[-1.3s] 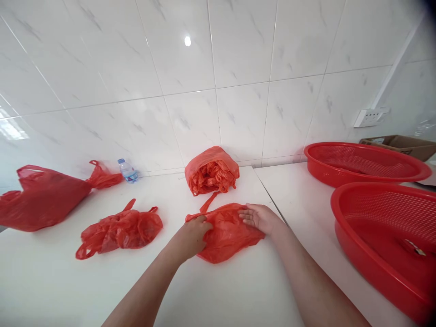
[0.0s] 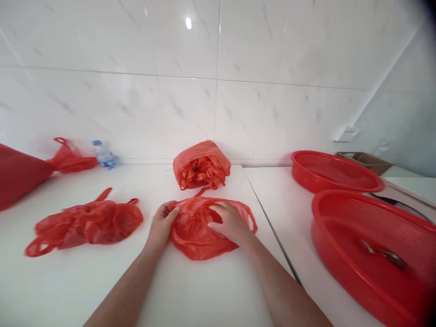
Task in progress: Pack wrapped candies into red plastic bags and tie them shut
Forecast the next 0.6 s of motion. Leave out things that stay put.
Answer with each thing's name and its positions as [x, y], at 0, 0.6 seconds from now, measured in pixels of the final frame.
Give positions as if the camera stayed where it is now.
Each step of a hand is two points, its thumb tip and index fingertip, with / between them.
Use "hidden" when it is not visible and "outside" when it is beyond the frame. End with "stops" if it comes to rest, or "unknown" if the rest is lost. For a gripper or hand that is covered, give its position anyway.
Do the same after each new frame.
right hand: [209, 225]/[208, 208] [355, 264]/[365, 244]

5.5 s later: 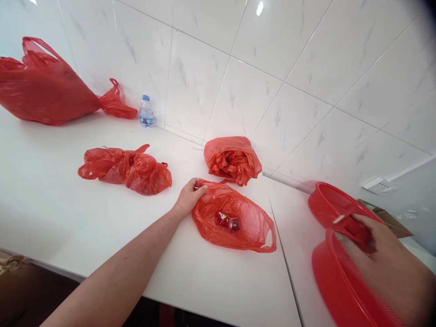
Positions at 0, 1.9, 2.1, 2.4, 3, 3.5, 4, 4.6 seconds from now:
red plastic bag: [232, 220] [232, 218] [232, 219] [231, 220] [256, 197] [250, 225] [243, 221] [228, 212]
left hand: [207, 187]/[206, 185] [207, 187]/[206, 185] [207, 187]/[207, 186] [208, 187]/[207, 185] [212, 157]/[207, 145] [198, 196]/[196, 154] [233, 221]/[237, 204] [215, 189]/[216, 187]

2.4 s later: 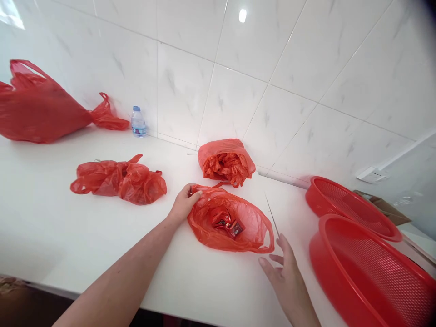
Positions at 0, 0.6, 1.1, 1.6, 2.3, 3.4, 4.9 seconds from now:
red plastic bag: [228, 222] [247, 197] [243, 225] [237, 222] [224, 214] [224, 232] [225, 232]
left hand: [202, 191]/[202, 189] [201, 161]/[196, 150] [188, 201]/[185, 159] [226, 222]/[230, 206] [210, 192]/[212, 190] [222, 201]/[220, 201] [220, 193]/[223, 192]
right hand: [265, 255]/[282, 235] [295, 188]/[292, 196] [304, 232]/[303, 202] [251, 213]/[247, 210] [245, 193]/[240, 194] [226, 204]/[218, 198] [224, 209]/[224, 193]

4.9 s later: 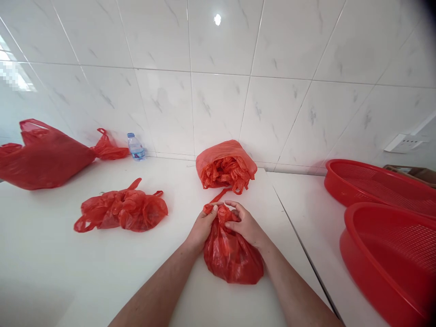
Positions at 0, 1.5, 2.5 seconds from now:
red plastic bag: [232, 250] [230, 221] [224, 230]
left hand: [219, 207]/[224, 203] [199, 200]/[207, 201] [220, 220]/[211, 222]
right hand: [226, 223]/[225, 204] [260, 203]/[265, 200] [240, 208]/[235, 212]

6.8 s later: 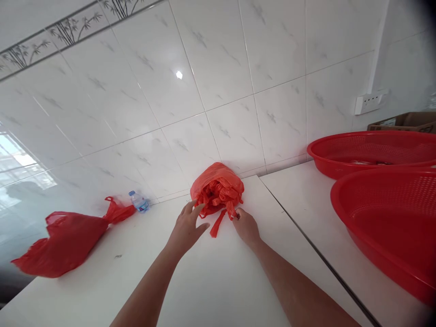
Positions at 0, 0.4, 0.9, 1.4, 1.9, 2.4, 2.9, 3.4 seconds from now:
red plastic bag: hidden hidden [205, 234] [198, 232] [216, 242] [227, 251] [228, 241] [228, 240]
left hand: [206, 223]/[205, 205] [231, 190]/[227, 182] [222, 196]/[221, 188] [184, 246]/[185, 245] [191, 235]/[194, 234] [229, 261]/[228, 240] [204, 239]/[210, 245] [213, 243]/[222, 254]
right hand: [237, 219]/[236, 222] [234, 224]/[230, 229] [223, 255]/[223, 260] [240, 231]/[236, 233] [257, 215]/[250, 221] [232, 245]/[236, 249] [260, 211]/[258, 210] unknown

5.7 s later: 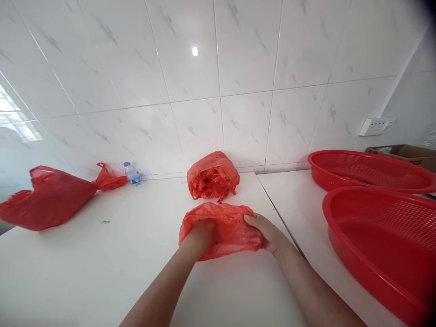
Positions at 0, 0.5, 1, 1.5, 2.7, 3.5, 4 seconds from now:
red plastic bag: [223, 231] [224, 226] [230, 226] [235, 225] [231, 239] [221, 242] [223, 241]
right hand: [245, 216]/[239, 220] [248, 210]/[241, 218] [271, 197]/[274, 194] [238, 220]/[235, 221] [242, 234]/[248, 232] [239, 248]/[237, 246] [237, 234]/[245, 242]

